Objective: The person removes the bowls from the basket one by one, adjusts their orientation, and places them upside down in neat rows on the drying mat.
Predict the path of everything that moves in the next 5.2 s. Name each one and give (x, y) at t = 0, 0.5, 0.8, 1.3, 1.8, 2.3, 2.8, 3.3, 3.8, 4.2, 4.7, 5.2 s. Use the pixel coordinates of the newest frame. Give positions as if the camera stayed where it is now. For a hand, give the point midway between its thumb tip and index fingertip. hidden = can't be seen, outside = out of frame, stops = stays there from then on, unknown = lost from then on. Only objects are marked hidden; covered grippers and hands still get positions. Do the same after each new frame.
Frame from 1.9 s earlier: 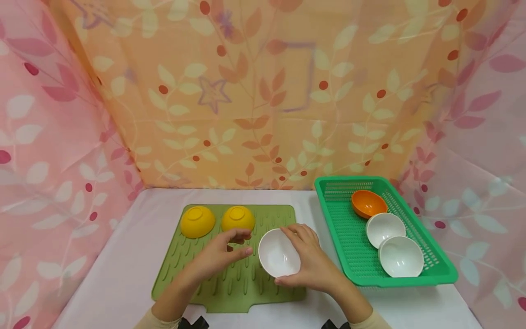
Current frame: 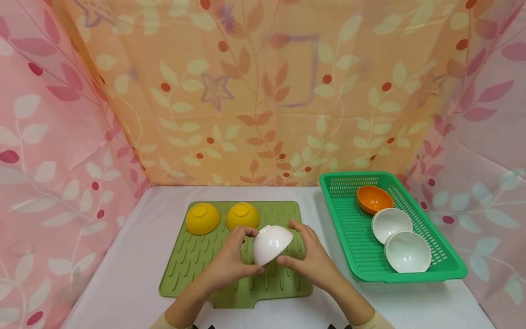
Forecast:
white bowl: (271, 244) (275, 247) (276, 246) (276, 244) (276, 245) (275, 244) (275, 227) (279, 212) (281, 216) (281, 220) stops
left hand: (260, 254) (259, 257) (260, 254) (260, 247) (260, 249) (261, 248) (263, 229) (270, 213) (272, 218) (271, 223) (271, 220) (285, 211)
right hand: (283, 240) (280, 247) (279, 247) (281, 246) (281, 247) (280, 246) (283, 231) (285, 217) (287, 219) stops

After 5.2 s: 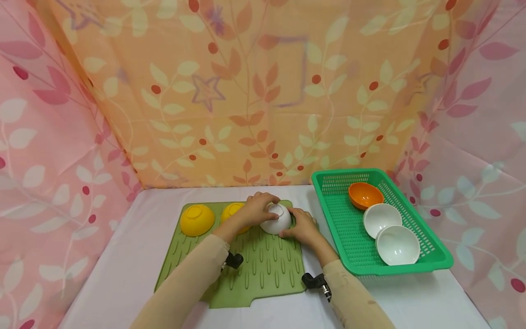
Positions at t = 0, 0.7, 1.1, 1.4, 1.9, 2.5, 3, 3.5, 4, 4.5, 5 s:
white bowl: (398, 246) (398, 246) (398, 246) (398, 246) (398, 246) (398, 246) (390, 247) (389, 247) (390, 248) (388, 247) (382, 242)
right hand: (282, 221) (279, 220) (292, 231) (354, 236) (402, 238) (394, 242) (392, 245) (390, 246) (392, 247) (387, 246) (383, 243)

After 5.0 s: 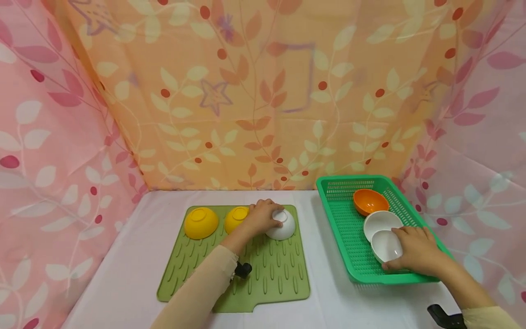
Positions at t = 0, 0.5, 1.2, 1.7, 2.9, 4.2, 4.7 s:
white bowl: (389, 248) (371, 230) (304, 241) (277, 252) (265, 237) (275, 245) (255, 248)
left hand: (283, 218) (283, 216) (286, 234) (270, 255) (260, 250) (262, 249) (243, 253)
right hand: (388, 250) (371, 230) (309, 241) (280, 254) (283, 240) (279, 247) (261, 252)

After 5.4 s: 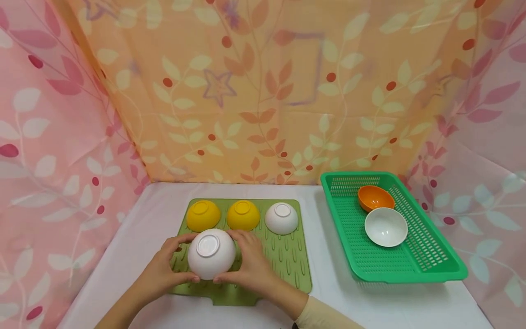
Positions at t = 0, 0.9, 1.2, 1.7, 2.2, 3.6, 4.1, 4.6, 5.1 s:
white bowl: (212, 254) (189, 256) stops
left hand: (197, 259) (176, 260) (176, 261) (182, 251) (187, 250) stops
right hand: (217, 257) (193, 257) (194, 258) (194, 259) (195, 259) (373, 210) (387, 220) (383, 224) (384, 228)

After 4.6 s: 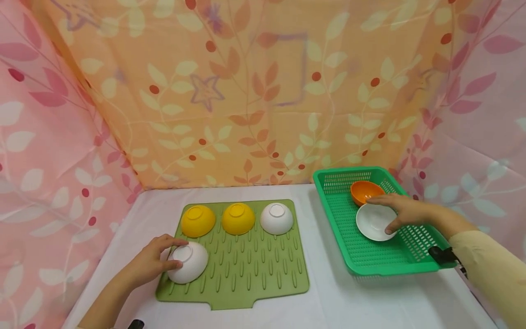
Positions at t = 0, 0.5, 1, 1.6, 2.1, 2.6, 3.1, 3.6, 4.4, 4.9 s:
white bowl: (376, 221) (375, 222) (368, 207) (349, 190) (320, 210) (285, 234) (267, 245) (269, 243) (271, 242) (265, 243)
left hand: (183, 256) (184, 256) (184, 256) (183, 256) (184, 256) (183, 256) (183, 257) (212, 244) (250, 245) (252, 247)
right hand: (376, 218) (377, 222) (370, 208) (351, 192) (322, 212) (286, 237) (268, 248) (270, 246) (272, 245) (269, 248)

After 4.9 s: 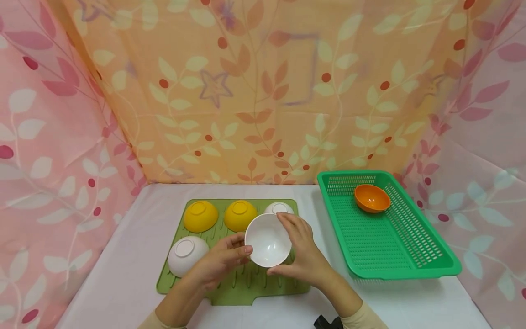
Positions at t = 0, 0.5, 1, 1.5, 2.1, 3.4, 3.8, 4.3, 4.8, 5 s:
white bowl: (268, 240) (263, 238) (265, 243) (263, 241) (250, 247) (235, 253) stops
left hand: (254, 244) (251, 248) (254, 253) (247, 243) (238, 249) (224, 254) (232, 248) stops
right hand: (271, 246) (272, 239) (271, 243) (268, 243) (256, 249) (240, 256) (241, 255) (242, 254) (239, 211) (244, 187)

